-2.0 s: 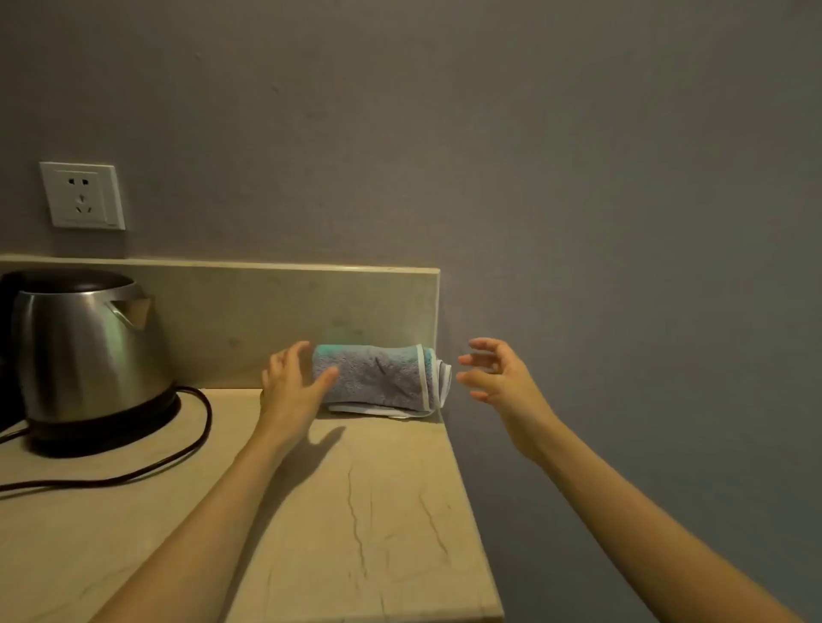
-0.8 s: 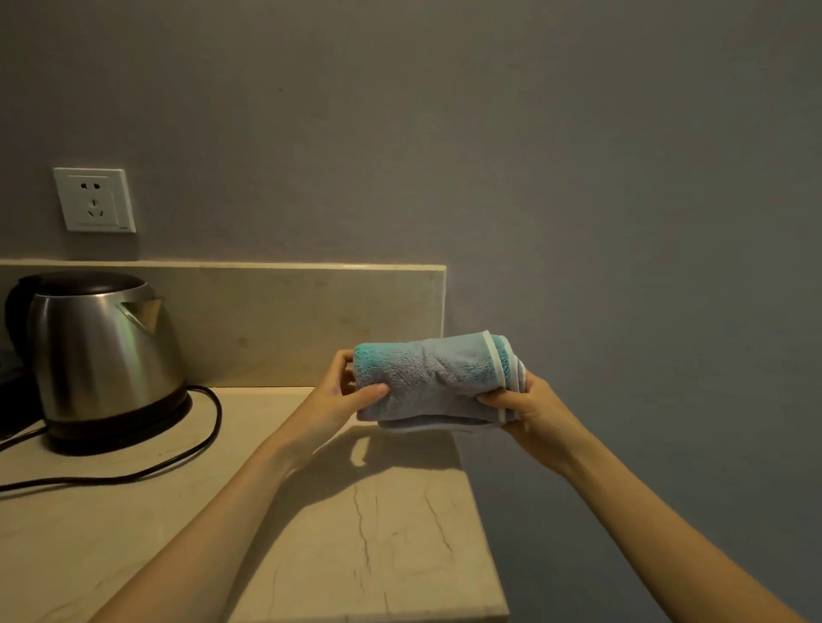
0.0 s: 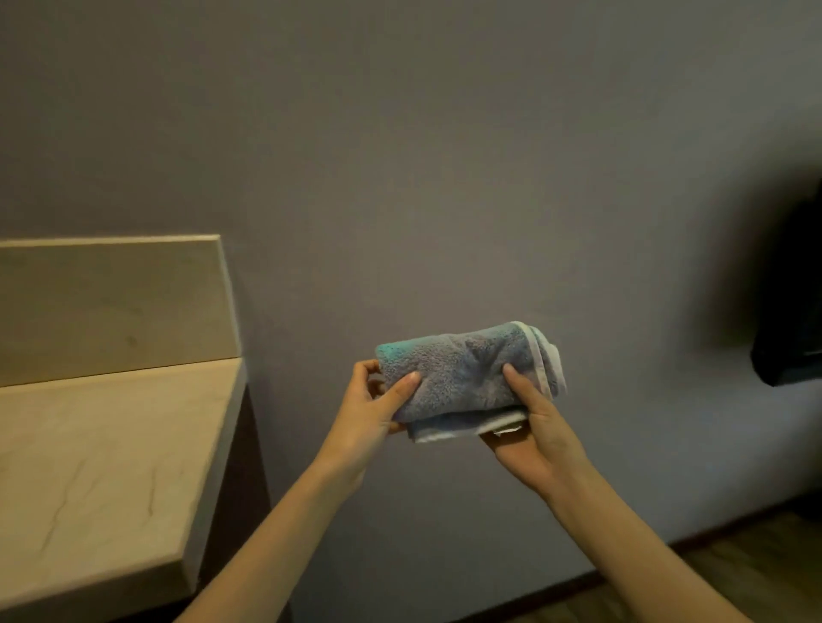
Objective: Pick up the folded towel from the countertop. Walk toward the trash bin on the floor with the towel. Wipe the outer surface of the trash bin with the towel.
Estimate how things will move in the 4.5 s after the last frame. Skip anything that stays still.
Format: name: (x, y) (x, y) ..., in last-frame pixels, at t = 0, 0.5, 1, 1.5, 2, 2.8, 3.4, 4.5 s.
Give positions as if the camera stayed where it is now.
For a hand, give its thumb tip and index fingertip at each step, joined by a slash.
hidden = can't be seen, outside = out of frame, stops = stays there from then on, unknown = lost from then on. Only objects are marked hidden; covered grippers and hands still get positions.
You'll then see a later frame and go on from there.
gray-blue towel with white trim: (469, 380) (634, 456) (689, 570) outside outside outside outside outside
left hand: (413, 376)/(399, 370) (584, 473)/(563, 462) (553, 561)/(566, 571) outside outside outside outside outside
right hand: (493, 372)/(477, 360) (651, 457)/(635, 437) (687, 562)/(711, 532) outside outside outside outside outside

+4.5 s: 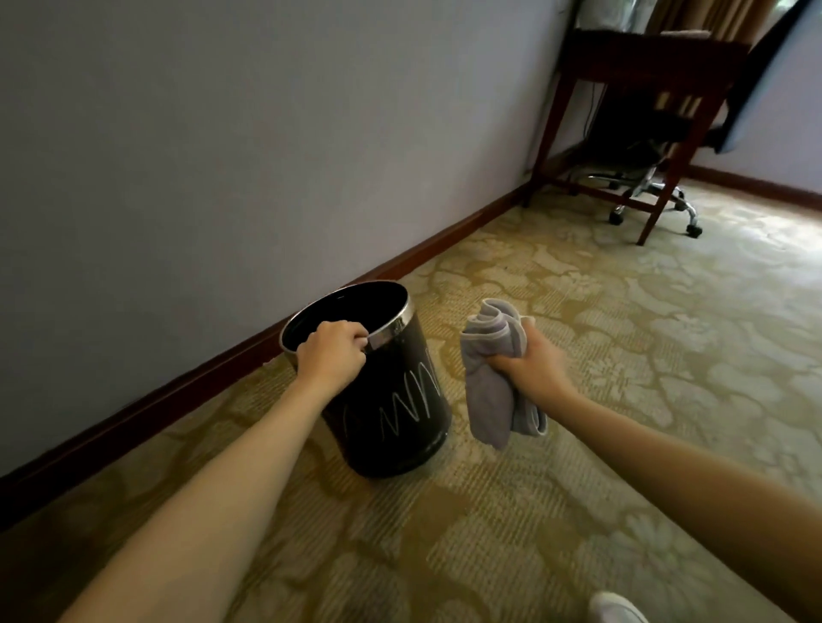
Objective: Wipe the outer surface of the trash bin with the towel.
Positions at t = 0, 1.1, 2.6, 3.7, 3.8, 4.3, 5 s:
gray-blue towel with white trim: (496, 374) (424, 348) (413, 306) (414, 334) (401, 318) (432, 340) (420, 334)
black trash bin with silver rim: (374, 379) (338, 379) (370, 361) (333, 360) (334, 357) (347, 353) (342, 351)
left hand: (362, 334)/(369, 332) (288, 314)/(300, 309) (351, 293)/(364, 302) (295, 300)/(299, 299) (305, 300)/(304, 296) (312, 290)/(319, 288) (312, 284)/(316, 282)
right hand: (491, 356)/(502, 336) (406, 330)/(406, 322) (405, 283)/(398, 274) (416, 338)/(397, 314) (404, 320)/(389, 294) (436, 346)/(420, 322) (424, 341)/(402, 320)

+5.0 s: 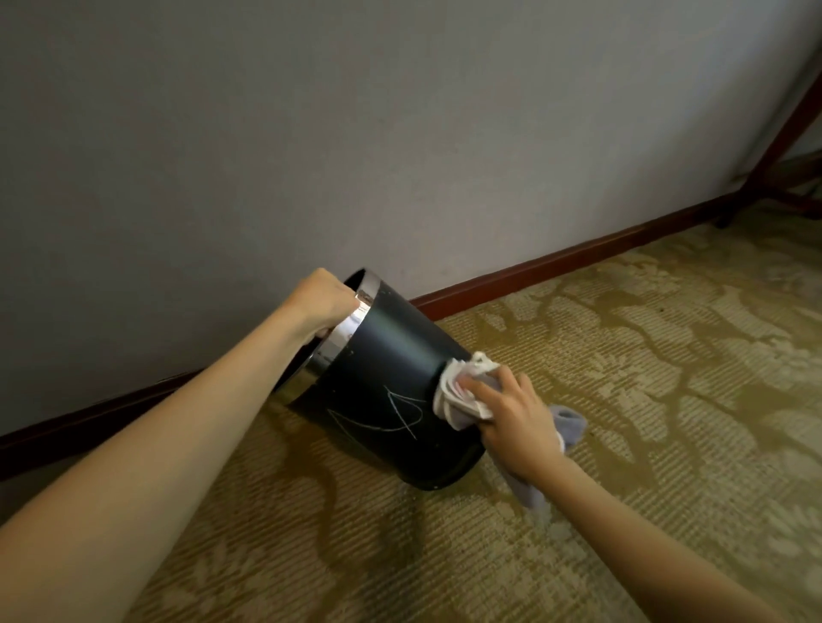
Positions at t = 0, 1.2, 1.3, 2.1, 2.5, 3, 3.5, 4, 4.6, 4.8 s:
gray-blue towel with white trim: (478, 402) (495, 427) (490, 414) (467, 373) (499, 423) (515, 470) (498, 426) (503, 410) (470, 387) (455, 379)
black trash bin with silver rim: (385, 383) (401, 375) (407, 373) (414, 365) (434, 366) (424, 398) (435, 395) (438, 393) (412, 388) (409, 406)
left hand: (342, 305)/(339, 306) (327, 346)/(347, 334) (341, 340)/(362, 330) (421, 315)/(429, 333) (429, 313)/(425, 337) (411, 329)/(410, 341) (401, 343)/(414, 347) (382, 371)/(409, 378) (351, 364)/(370, 375) (347, 352)/(361, 369)
right hand: (480, 414)/(457, 374) (501, 451)/(482, 413) (497, 434)/(477, 397) (480, 401)/(457, 357) (513, 450)/(489, 413) (515, 511)/(499, 466) (510, 455)/(491, 410) (516, 434)/(496, 385) (482, 407)/(466, 360) (462, 404)/(452, 359)

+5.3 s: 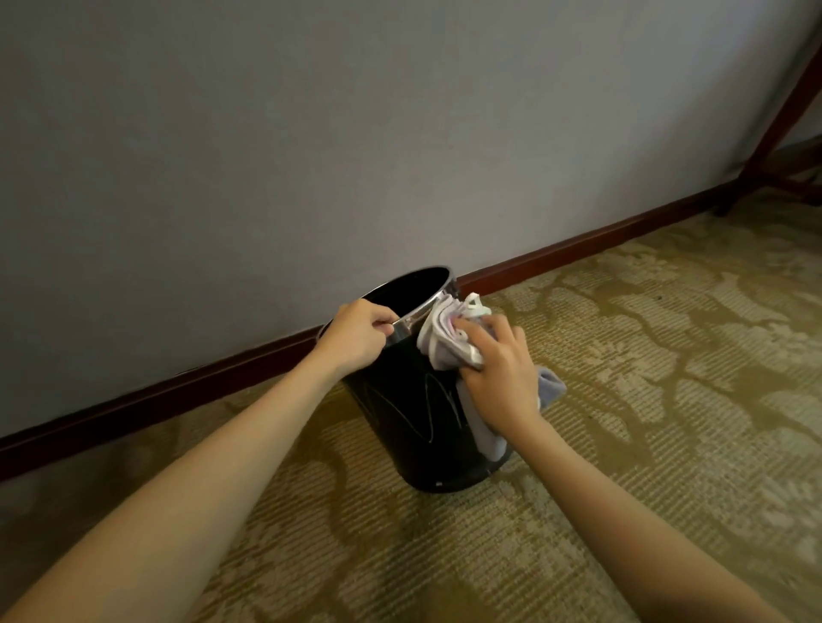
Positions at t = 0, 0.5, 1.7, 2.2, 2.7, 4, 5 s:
gray-blue towel with white trim: (459, 344) (480, 371) (486, 386) (486, 425) (481, 409) (489, 399) (519, 360)
black trash bin with silver rim: (416, 382) (419, 377) (419, 372) (412, 366) (406, 364) (404, 415) (445, 399)
left hand: (385, 323)/(403, 329) (392, 324)/(406, 330) (408, 315)/(416, 327) (376, 311)/(377, 315) (371, 310)/(380, 313) (381, 315)/(380, 335) (399, 351)/(419, 354)
right hand: (468, 366)/(457, 327) (490, 384)/(473, 346) (497, 405)/(478, 368) (502, 454)/(476, 419) (500, 439)/(470, 403) (501, 419)/(487, 379) (528, 366)/(516, 328)

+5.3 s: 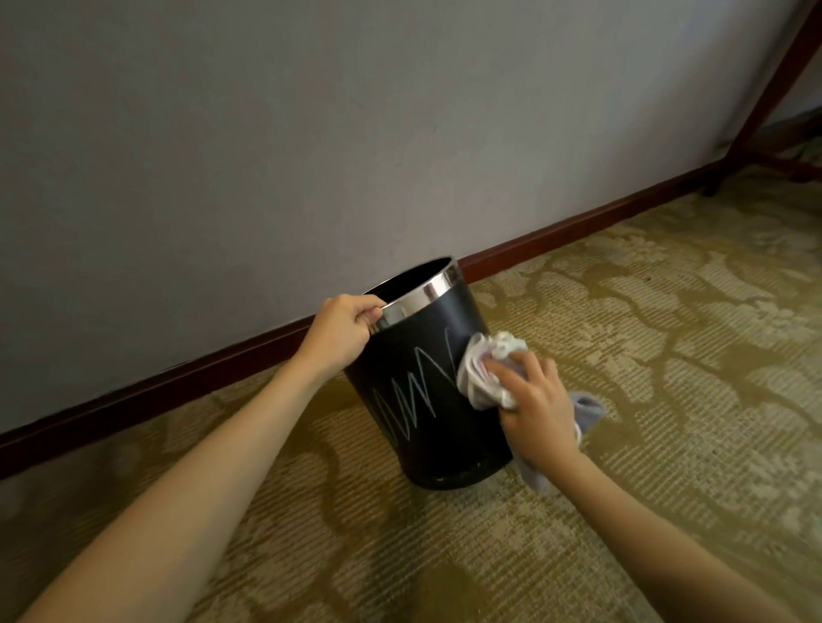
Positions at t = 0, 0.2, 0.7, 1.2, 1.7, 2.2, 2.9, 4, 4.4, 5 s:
gray-blue towel with white trim: (496, 379) (518, 403) (508, 414) (493, 407) (482, 372) (475, 357) (482, 383) (493, 390) (523, 404) (501, 338)
black trash bin with silver rim: (429, 375) (426, 374) (423, 370) (423, 369) (429, 365) (426, 359) (430, 351) (402, 384) (425, 383) (434, 377)
left hand: (375, 309)/(393, 321) (374, 305)/(395, 319) (373, 301)/(392, 315) (386, 304)/(403, 313) (416, 298)/(415, 319) (431, 291)/(416, 302) (415, 279)/(413, 299) (346, 311)/(347, 321) (398, 319)/(404, 341) (410, 319)/(429, 328)
right hand: (509, 401)/(487, 364) (528, 413)/(507, 379) (519, 441)/(493, 404) (510, 436)/(482, 400) (503, 400)/(476, 365) (494, 381)/(466, 347) (500, 412)/(474, 381) (508, 407)/(486, 371) (533, 417)/(516, 381) (511, 341)/(487, 308)

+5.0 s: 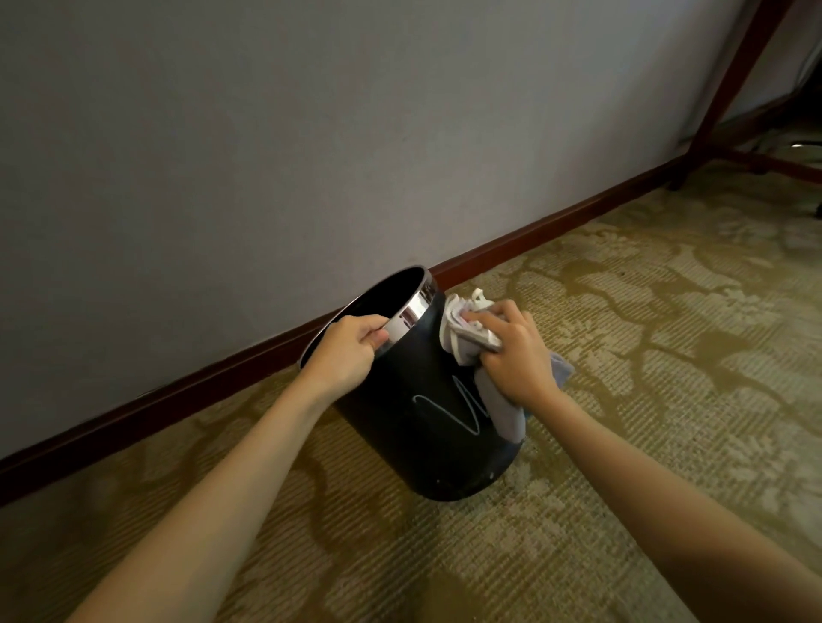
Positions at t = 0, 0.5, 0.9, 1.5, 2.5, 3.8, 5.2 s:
gray-blue towel with white trim: (479, 342) (480, 349) (509, 410) (517, 423) (492, 397) (499, 421) (495, 396)
black trash bin with silver rim: (414, 385) (416, 382) (403, 379) (412, 380) (411, 374) (433, 370) (403, 365)
left hand: (386, 329)/(406, 337) (389, 319)/(412, 327) (357, 313)/(379, 328) (378, 311)/(394, 326) (409, 300)/(410, 322) (455, 297)/(454, 315) (373, 295)/(380, 313)
right hand: (488, 344)/(463, 313) (491, 354)/(467, 321) (518, 411)/(494, 389) (525, 426)/(500, 400) (503, 419)/(484, 384) (515, 448)/(488, 412) (501, 411)/(485, 376)

